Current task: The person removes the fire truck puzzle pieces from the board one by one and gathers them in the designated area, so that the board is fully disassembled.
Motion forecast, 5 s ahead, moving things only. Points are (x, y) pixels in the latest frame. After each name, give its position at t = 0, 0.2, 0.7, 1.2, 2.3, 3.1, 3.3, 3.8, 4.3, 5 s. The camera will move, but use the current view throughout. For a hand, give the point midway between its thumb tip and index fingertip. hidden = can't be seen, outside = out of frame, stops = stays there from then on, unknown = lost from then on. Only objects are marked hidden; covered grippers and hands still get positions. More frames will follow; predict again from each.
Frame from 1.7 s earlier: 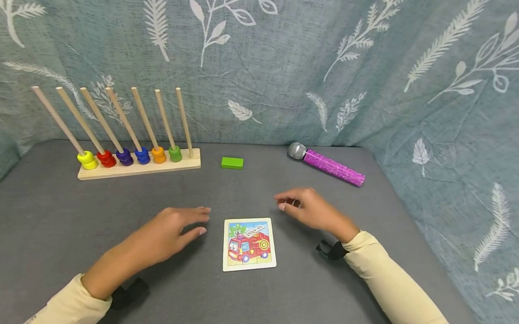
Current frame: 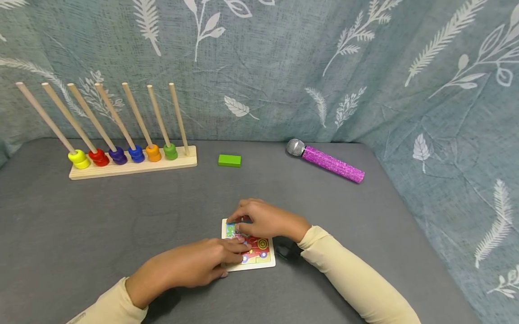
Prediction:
puzzle piece with green tree and sky: (232, 229) (232, 229) (232, 230) (232, 227) (251, 214) (273, 204) (277, 203) (280, 198) stops
right hand: (224, 223) (224, 221) (223, 221) (223, 219) (240, 207) (262, 195) (266, 194) (270, 191) (270, 190) (265, 193)

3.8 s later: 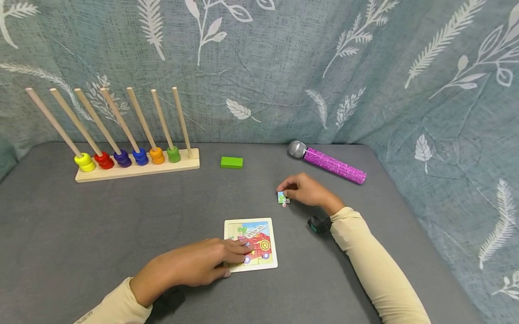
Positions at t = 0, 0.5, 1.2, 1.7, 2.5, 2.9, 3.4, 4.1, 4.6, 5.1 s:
right hand: (272, 192) (273, 191) (267, 194) (257, 200) (243, 214) (239, 219) (237, 221) (236, 223) stops

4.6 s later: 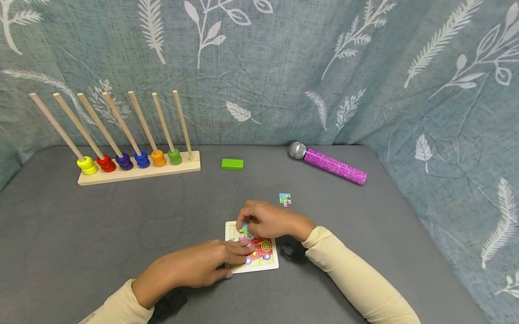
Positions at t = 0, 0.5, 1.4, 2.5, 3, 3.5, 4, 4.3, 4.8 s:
blue puzzle piece with green tab: (246, 229) (247, 229) (249, 228) (262, 223) (278, 213) (290, 202) (298, 198) stops
right hand: (236, 226) (235, 226) (241, 226) (251, 217) (265, 209) (279, 198) (287, 194) stops

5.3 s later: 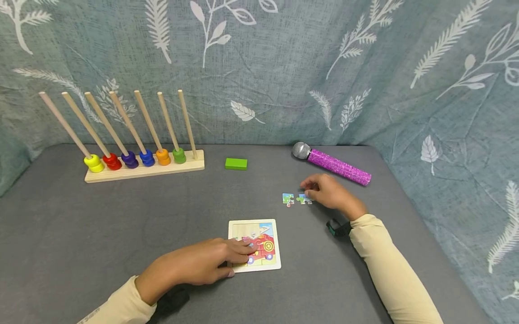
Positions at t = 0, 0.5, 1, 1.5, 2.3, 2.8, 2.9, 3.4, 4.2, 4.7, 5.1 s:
right hand: (292, 189) (281, 192) (267, 207) (257, 218) (249, 226) (248, 228) (249, 228) (249, 221) (253, 224) (256, 217) (261, 218)

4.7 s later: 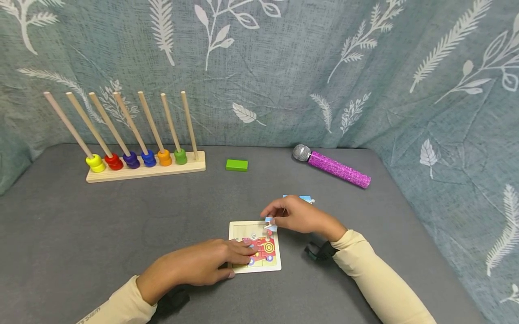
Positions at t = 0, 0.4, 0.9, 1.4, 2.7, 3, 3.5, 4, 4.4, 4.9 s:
blue puzzle piece with ladder and red tab: (270, 225) (274, 226) (280, 222) (290, 214) (312, 202) (315, 200) (319, 200) stops
right hand: (257, 218) (261, 219) (268, 212) (277, 207) (300, 194) (303, 193) (307, 194) (306, 195) (306, 193) (295, 192)

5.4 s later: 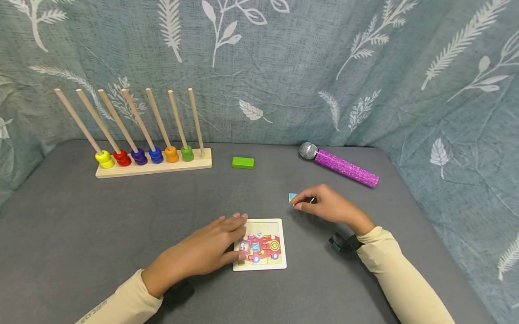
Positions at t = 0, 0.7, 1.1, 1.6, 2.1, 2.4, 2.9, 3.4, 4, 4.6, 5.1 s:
puzzle piece with red truck cab: (244, 245) (244, 245) (244, 245) (244, 245) (244, 245) (245, 244) (245, 244) (248, 244) (253, 241) (272, 229) (283, 219)
right hand: (284, 204) (260, 225) (251, 228) (247, 233) (244, 235) (243, 234) (240, 234) (239, 234) (244, 230) (261, 219) (271, 211)

